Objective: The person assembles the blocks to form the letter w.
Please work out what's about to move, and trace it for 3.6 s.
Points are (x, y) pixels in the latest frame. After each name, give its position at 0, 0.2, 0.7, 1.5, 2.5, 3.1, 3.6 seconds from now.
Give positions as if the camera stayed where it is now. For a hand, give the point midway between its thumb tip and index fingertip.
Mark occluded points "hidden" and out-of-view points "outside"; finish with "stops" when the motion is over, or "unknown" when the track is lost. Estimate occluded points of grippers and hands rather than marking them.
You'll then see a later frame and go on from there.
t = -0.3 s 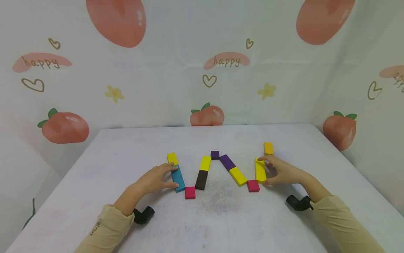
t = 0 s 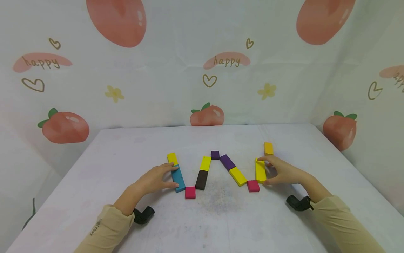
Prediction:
orange-yellow rectangular block: (269, 149) (269, 149) (269, 149) (269, 149) (268, 149) (265, 148) (260, 150)

